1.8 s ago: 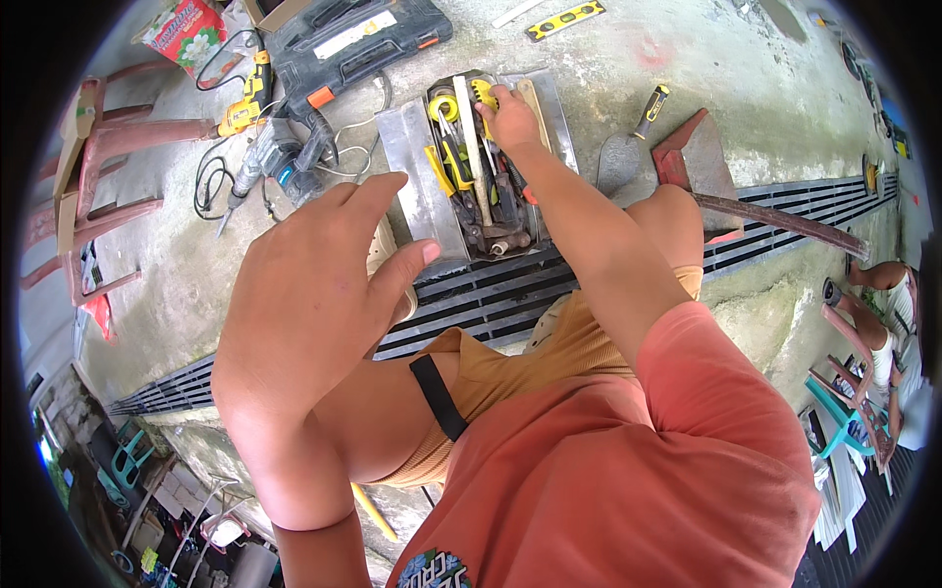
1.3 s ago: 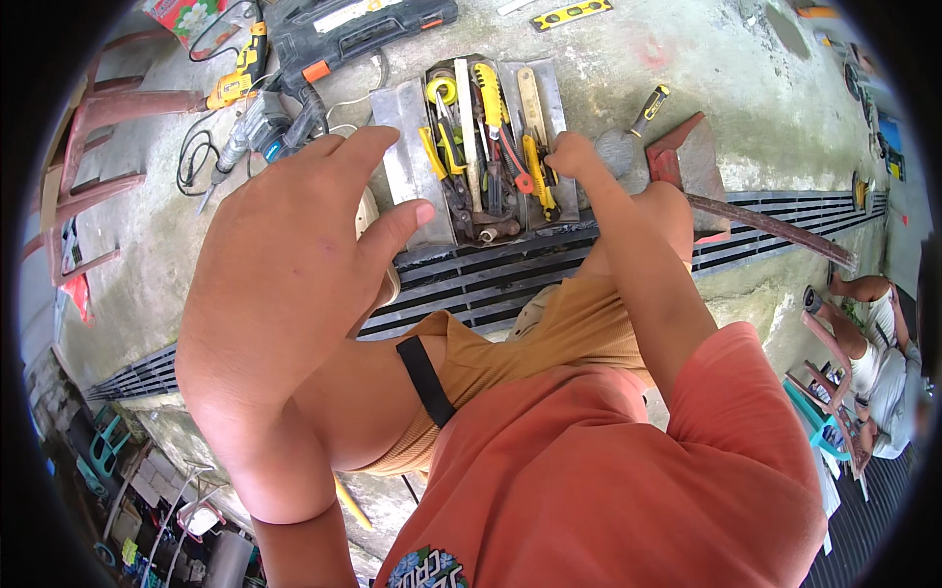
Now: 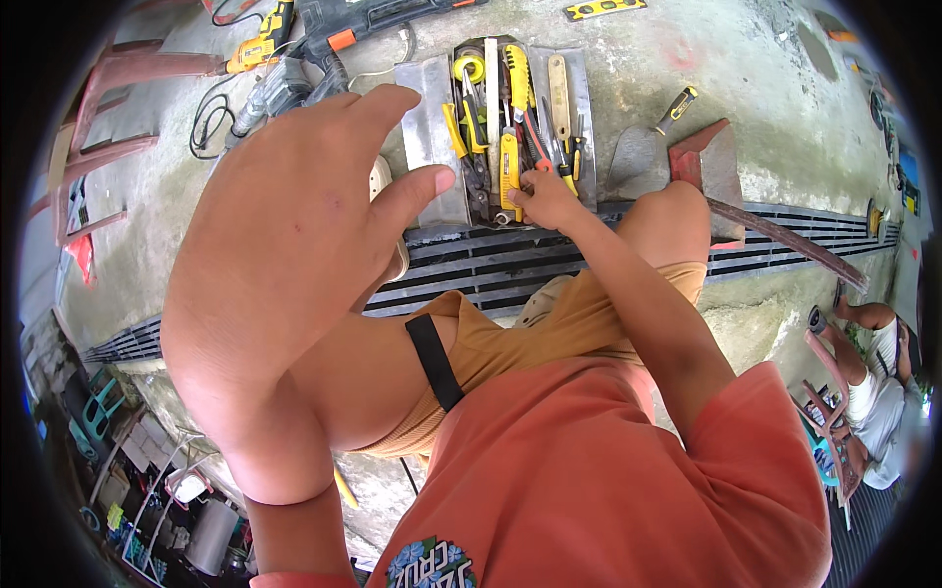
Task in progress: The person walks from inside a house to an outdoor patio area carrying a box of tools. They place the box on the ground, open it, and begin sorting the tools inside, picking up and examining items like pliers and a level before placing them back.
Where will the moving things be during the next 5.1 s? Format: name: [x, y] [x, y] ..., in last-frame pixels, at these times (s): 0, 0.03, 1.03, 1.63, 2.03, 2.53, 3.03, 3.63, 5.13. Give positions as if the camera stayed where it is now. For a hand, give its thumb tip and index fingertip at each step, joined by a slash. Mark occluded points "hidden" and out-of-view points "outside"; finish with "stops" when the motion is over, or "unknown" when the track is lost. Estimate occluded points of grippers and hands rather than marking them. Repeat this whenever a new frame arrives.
long black and yellow screwdriver: [567, 173] [567, 173] [553, 178] [464, 303] [498, 273] [503, 208] [493, 175] [496, 179] hidden
small black and yellow screwdriver: [577, 159] [577, 159] [577, 159] [577, 159] [577, 159] [577, 159] [577, 159] [577, 159] [530, 196]
yellow-handled pliers: [465, 137] [465, 137] [465, 137] [465, 137] [460, 134] [446, 139] [454, 139] [466, 140] [462, 136]
left hand: [383, 204]/[403, 143] [387, 203]/[405, 140] [380, 193]/[388, 131] [460, 128]/[418, 93] [483, 117]/[446, 136] [457, 106]/[436, 126] [464, 116]/[436, 130] [479, 115]/[448, 127] [481, 159]/[446, 162]
right hand: [508, 194]/[518, 198] [504, 195]/[515, 198] [557, 190]/[571, 178] [488, 286]/[506, 263] [491, 279]/[508, 261] [483, 226]/[498, 227] [479, 207]/[494, 199] [490, 193]/[499, 195] [526, 197]/[543, 189]

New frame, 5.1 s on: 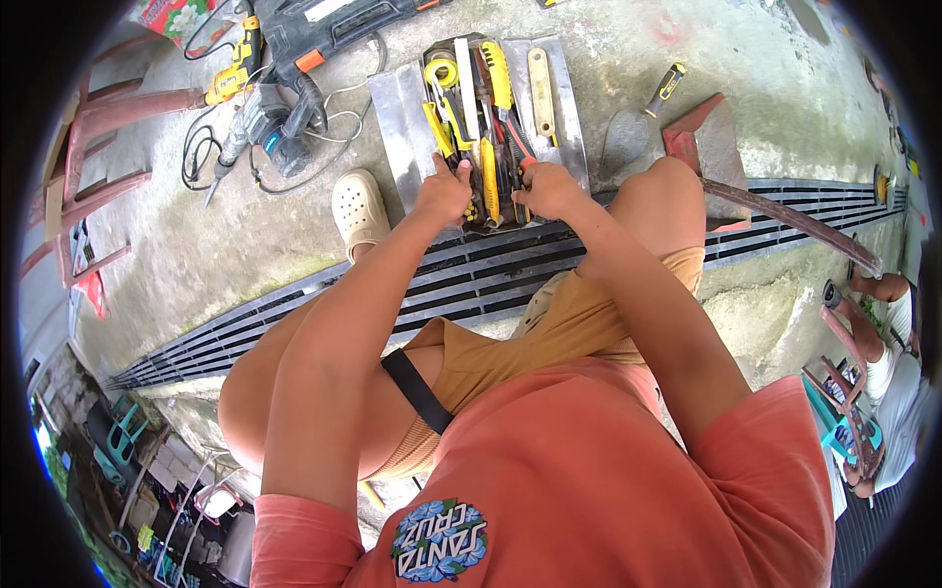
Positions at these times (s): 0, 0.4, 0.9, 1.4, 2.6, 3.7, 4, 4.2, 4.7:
wooden-handled wire brush: [542, 94] [542, 94] [540, 85] [485, 91] [485, 105] stops
thin yellow and black screwdriver: hidden hidden hidden [554, 123] [451, 108] [432, 61] [438, 85] [440, 80] hidden
left hand: [466, 161]/[433, 167] [476, 145]/[427, 123] [448, 149]/[417, 124] [371, 136]/[304, 81] [283, 173]/[232, 129] [256, 232]/[209, 172] [265, 229]/[208, 162] [254, 192]/[199, 137] [304, 243]/[253, 194]
right hand: [517, 196]/[535, 185] [511, 191]/[524, 188] [537, 108]/[555, 106] [489, 118]/[502, 109] [451, 107]/[465, 92] [410, 43]/[426, 31] [435, 65]/[441, 60] [437, 65]/[442, 65] outside

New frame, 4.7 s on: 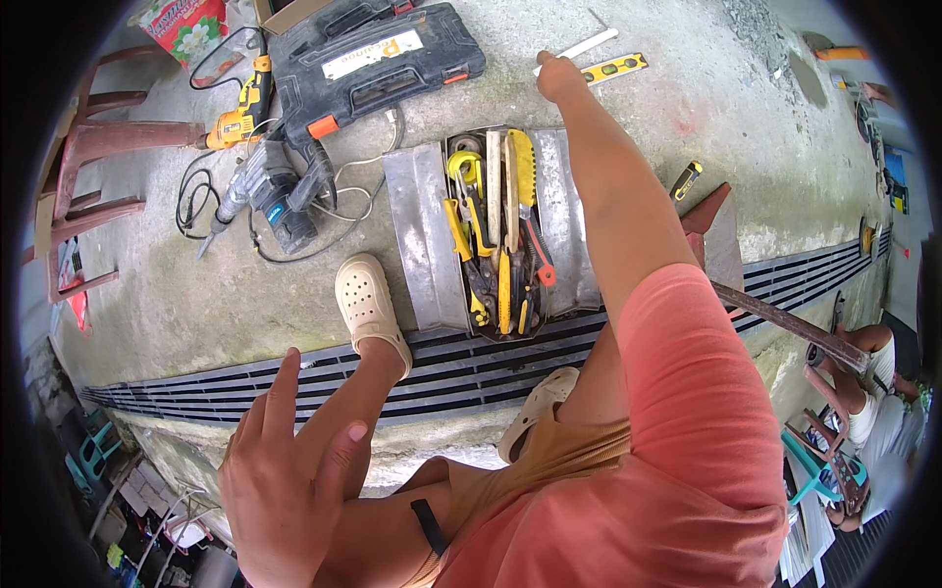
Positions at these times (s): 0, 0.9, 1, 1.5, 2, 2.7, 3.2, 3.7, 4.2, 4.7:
white tube: [580, 49] [580, 58] [595, 59] [618, 207] [728, 146] [578, 212] [571, 253] [580, 230] [553, 200] [543, 165]
left hand: [365, 431]/[290, 358] [425, 426]/[357, 349] [436, 424]/[376, 345] [535, 157]/[541, 143] [524, 161]/[525, 155] [524, 185]/[522, 165] [529, 183]/[525, 154] [537, 195]/[525, 168] stops
right hand: [543, 72]/[544, 64] [560, 75]/[574, 82] [580, 81]/[582, 88] [610, 224]/[603, 231] [703, 128]/[702, 104] [576, 232]/[586, 211] [559, 253]/[562, 260] [571, 236]/[576, 242] [553, 198]/[567, 188] [542, 168]/[544, 173]

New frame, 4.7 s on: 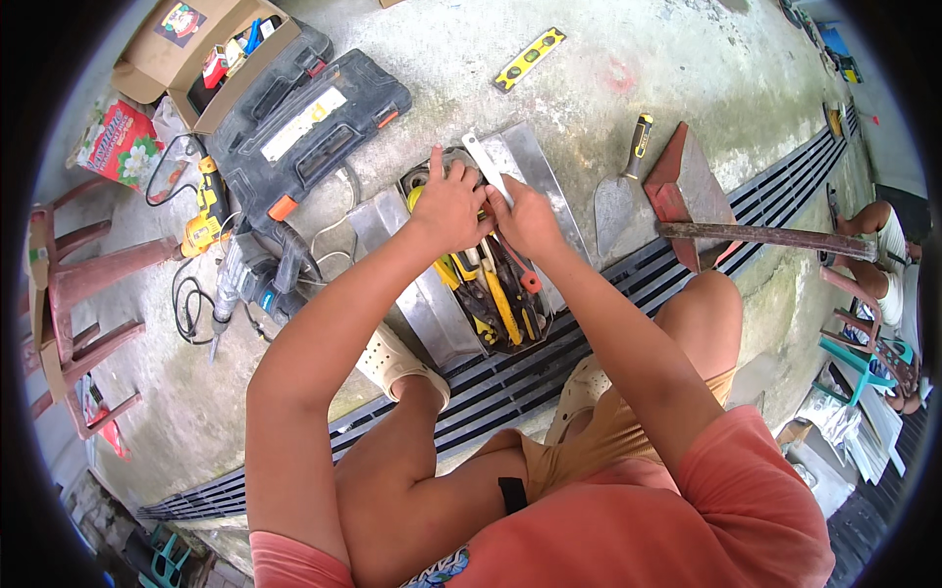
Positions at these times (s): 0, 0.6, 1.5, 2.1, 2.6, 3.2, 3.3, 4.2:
metal toolbox: [471, 250] [471, 250] [471, 250] [475, 261] [456, 263] [472, 268] [475, 271] [468, 264]
white tube: [496, 184] [496, 214] [493, 218] [493, 218] hidden hidden hidden hidden
left hand: [493, 218]/[474, 191] [488, 215]/[468, 171] [464, 215]/[436, 159] [426, 304]/[406, 304] [461, 299]/[431, 283] [477, 293]/[456, 288] [469, 301]/[450, 289] [423, 251]/[412, 256]
right hand: [494, 190]/[499, 192] [486, 194]/[491, 183] [508, 203]/[513, 174] [544, 253]/[554, 250] [488, 301]/[504, 261] [505, 311]/[532, 264] [519, 286]/[542, 241] [453, 264]/[461, 274]

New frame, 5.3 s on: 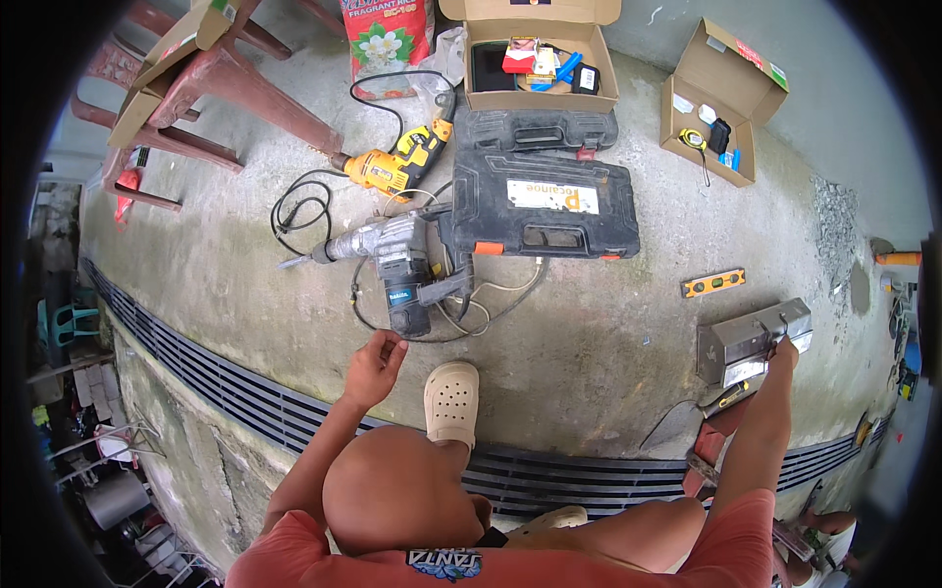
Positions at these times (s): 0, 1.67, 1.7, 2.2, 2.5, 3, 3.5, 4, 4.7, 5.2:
black plastic tool case: [545, 206] [617, 230] [618, 230] [624, 247] [627, 256] [645, 218] [655, 224] [633, 230] stops
left hand: [405, 346]/[397, 343] [581, 198]/[586, 180] [583, 196]/[586, 180] [568, 213]/[578, 196] [564, 239]/[582, 221] [573, 226]/[570, 222] [595, 171]/[598, 163] [558, 233]/[557, 231] [571, 234]/[562, 241] [629, 207]/[607, 224]
right hand: [786, 335]/[775, 340] [613, 224]/[638, 226] [614, 224]/[638, 226] [623, 260]/[632, 235] [604, 259]/[625, 263] [616, 244]/[628, 240] [689, 175]/[692, 189] [605, 271]/[613, 252] [600, 270]/[613, 258] [613, 267]/[626, 258]

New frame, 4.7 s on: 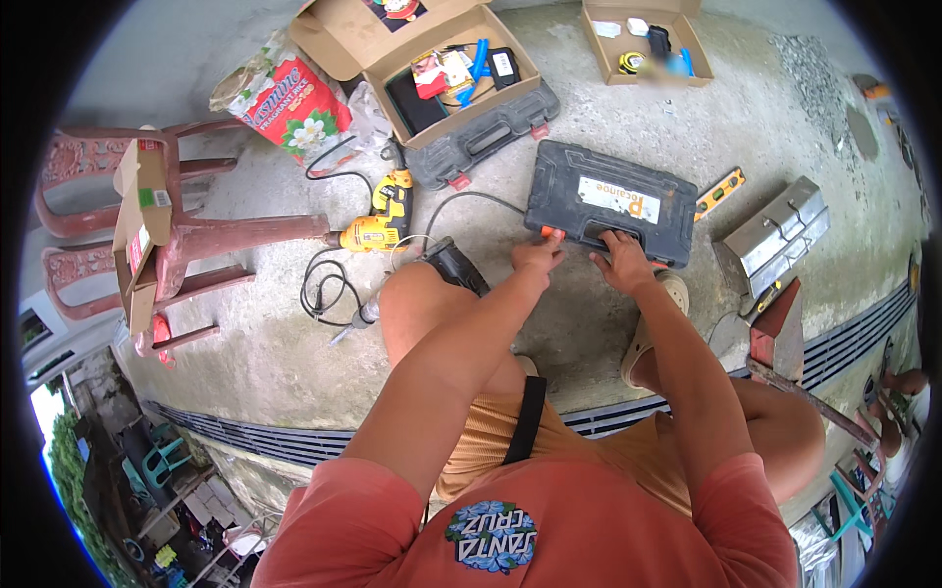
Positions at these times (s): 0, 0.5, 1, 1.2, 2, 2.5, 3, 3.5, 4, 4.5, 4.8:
grey rotary hammer drill: [446, 269] [446, 269] [410, 307] [411, 309] [578, 340] [624, 361] [565, 367] [502, 295] [474, 254] [568, 209] [517, 259]
steel chisel bit: [341, 334] [341, 334] [341, 334] [341, 334] [301, 189] [509, 213] [471, 239] [471, 239] [471, 239] [471, 239] hidden
left hand: [558, 232]/[554, 240] [594, 209]/[583, 222] [395, 340]/[415, 345] [379, 353]/[409, 349] [342, 226]/[441, 225] [500, 220]/[556, 242] [436, 272]/[515, 293] [478, 326]/[511, 316] [464, 184]/[467, 188] [473, 269]/[527, 195] [511, 304]/[587, 272]
right hand: [596, 256]/[604, 238] [606, 249]/[615, 235] [458, 296]/[465, 282] [437, 291]/[443, 293] [673, 500]/[704, 456] [658, 491]/[690, 447] [631, 451]/[647, 416] [470, 266]/[489, 276] [502, 336]/[521, 307] [665, 257]/[681, 245] [594, 221]/[581, 205]

